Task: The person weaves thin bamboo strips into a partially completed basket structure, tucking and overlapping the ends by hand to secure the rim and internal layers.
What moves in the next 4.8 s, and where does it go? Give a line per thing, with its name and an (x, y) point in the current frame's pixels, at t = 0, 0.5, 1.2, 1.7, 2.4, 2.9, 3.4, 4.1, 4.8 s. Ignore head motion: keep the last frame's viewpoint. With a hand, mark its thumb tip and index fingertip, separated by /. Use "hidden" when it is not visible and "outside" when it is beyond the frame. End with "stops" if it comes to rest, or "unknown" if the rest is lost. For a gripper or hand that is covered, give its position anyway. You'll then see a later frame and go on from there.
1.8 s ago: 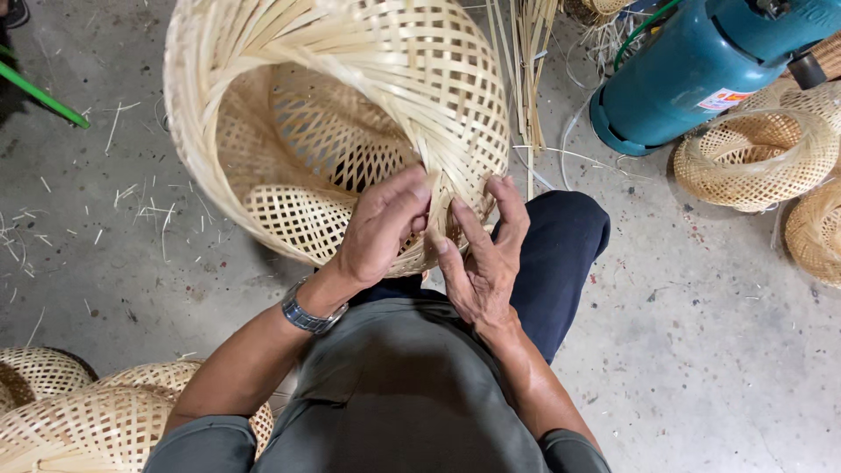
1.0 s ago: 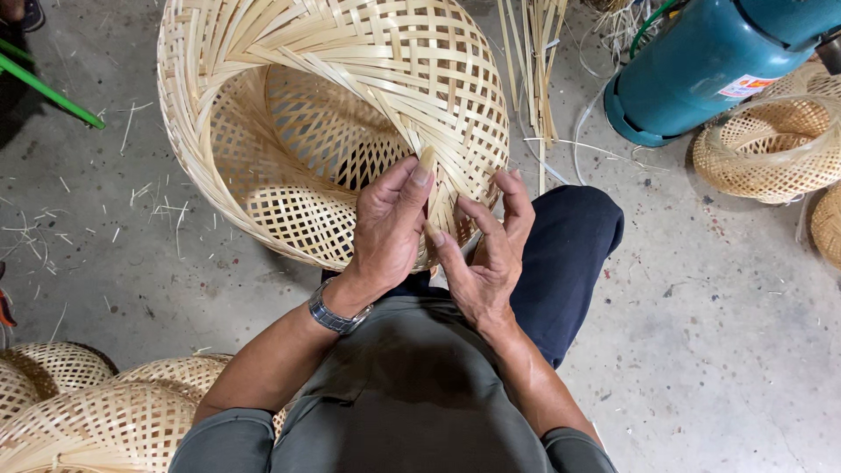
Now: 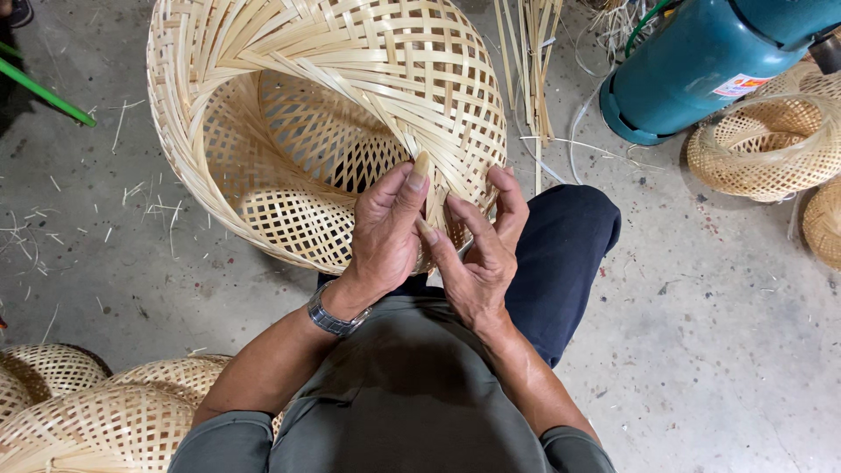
left hand: (413, 180)/(435, 187) (403, 178)/(429, 172) (410, 182)/(431, 192) (411, 189)/(433, 198) (410, 186)/(435, 188) (414, 185)/(434, 205) (409, 182)/(429, 189) (410, 186)/(425, 164) (413, 199)/(430, 173)
right hand: (424, 233)/(445, 204) (432, 233)/(455, 205) (433, 233)/(453, 208) (429, 235)/(451, 206) (418, 240)/(449, 195) (427, 237)/(446, 196) (436, 239)/(456, 192) (439, 239)/(455, 194) (455, 233)/(465, 190)

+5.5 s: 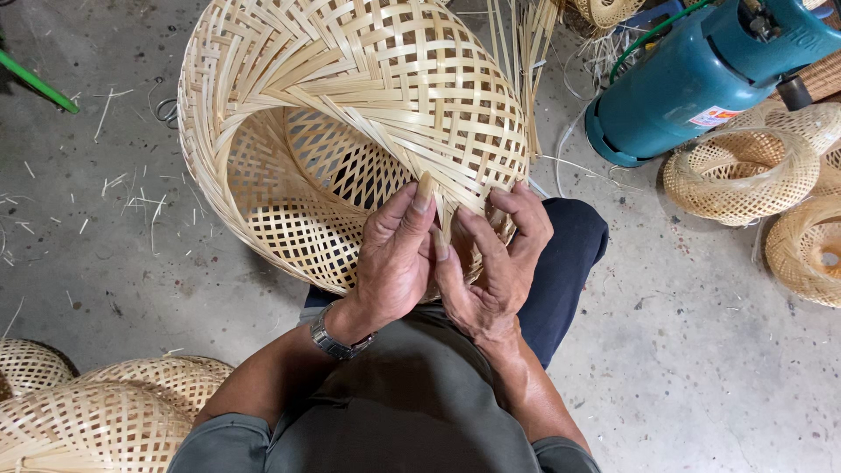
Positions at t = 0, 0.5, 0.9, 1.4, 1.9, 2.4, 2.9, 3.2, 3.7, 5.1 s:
left hand: (420, 200)/(444, 189) (412, 204)/(439, 189) (408, 197)/(446, 188) (422, 193)/(454, 180) (428, 194)/(459, 191) (434, 201)/(457, 210) (449, 222)/(466, 202) (426, 212)/(453, 192) (426, 204)/(456, 198) (419, 196)/(457, 191)
right hand: (444, 243)/(464, 216) (443, 243)/(462, 220) (439, 247)/(460, 222) (451, 249)/(475, 226) (450, 250)/(476, 230) (447, 248)/(473, 226) (459, 253)/(482, 225) (460, 259)/(481, 229) (453, 257)/(474, 230) (462, 256)/(481, 226)

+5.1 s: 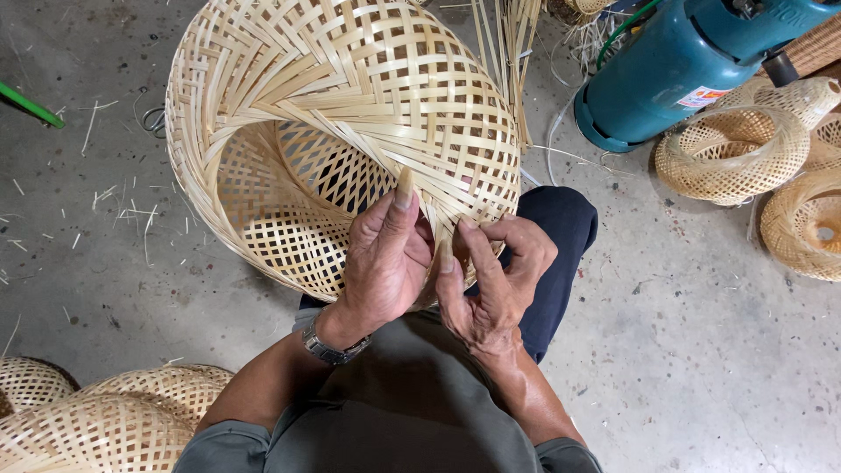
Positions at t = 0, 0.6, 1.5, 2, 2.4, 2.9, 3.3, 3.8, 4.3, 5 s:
left hand: (400, 198)/(438, 191) (407, 202)/(445, 202) (413, 201)/(440, 218) (422, 199)/(438, 234) (421, 204)/(443, 227) (421, 202)/(441, 228) (410, 199)/(444, 211) (415, 201)/(447, 219) (418, 193)/(446, 208) (413, 197)/(430, 218)
right hand: (448, 255)/(464, 224) (445, 248)/(467, 223) (436, 252)/(454, 221) (434, 253)/(459, 219) (441, 250)/(462, 218) (434, 239)/(457, 211) (437, 238)/(454, 208) (441, 238)/(452, 209) (443, 233)/(464, 206) (461, 239)/(492, 200)

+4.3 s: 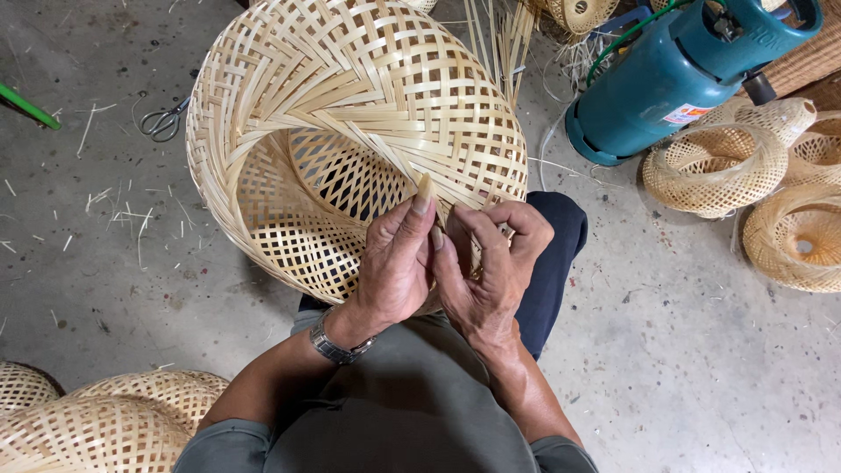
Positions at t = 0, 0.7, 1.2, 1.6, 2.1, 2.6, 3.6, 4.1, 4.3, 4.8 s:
woven bamboo basket: (356, 152) (357, 152) (362, 154) (362, 155) (363, 153) (415, 153) (444, 129) (442, 145) (432, 145) (428, 125)
left hand: (419, 199)/(446, 215) (415, 204)/(430, 224) (454, 207)/(462, 202) (462, 203)/(469, 190) (440, 183)/(452, 175) (414, 216)/(409, 181) (343, 188)/(285, 110) (334, 138)/(300, 98) (335, 125)/(315, 103) (329, 119)/(324, 109)
right hand: (443, 239)/(463, 213) (460, 245)/(490, 207) (467, 254)/(511, 199) (459, 245)/(504, 197) (454, 249)/(505, 199) (488, 224)/(578, 150) (549, 181)/(593, 128) (537, 173)/(570, 128) (558, 166)/(580, 132) (530, 193)/(548, 154)

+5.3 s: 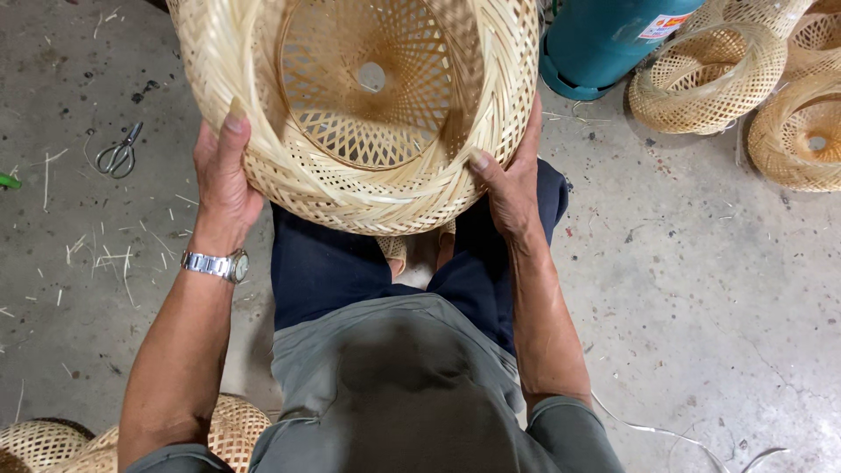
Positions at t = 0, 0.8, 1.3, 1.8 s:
woven bamboo basket: (360, 68) (366, 76) (373, 71) (377, 68)
left hand: (233, 121)/(238, 83) (264, 144)/(244, 103) (295, 143)/(244, 111) (318, 147)/(244, 114)
right hand: (474, 157)/(531, 87) (484, 142)/(550, 81) (452, 156)/(519, 113) (442, 159)/(526, 114)

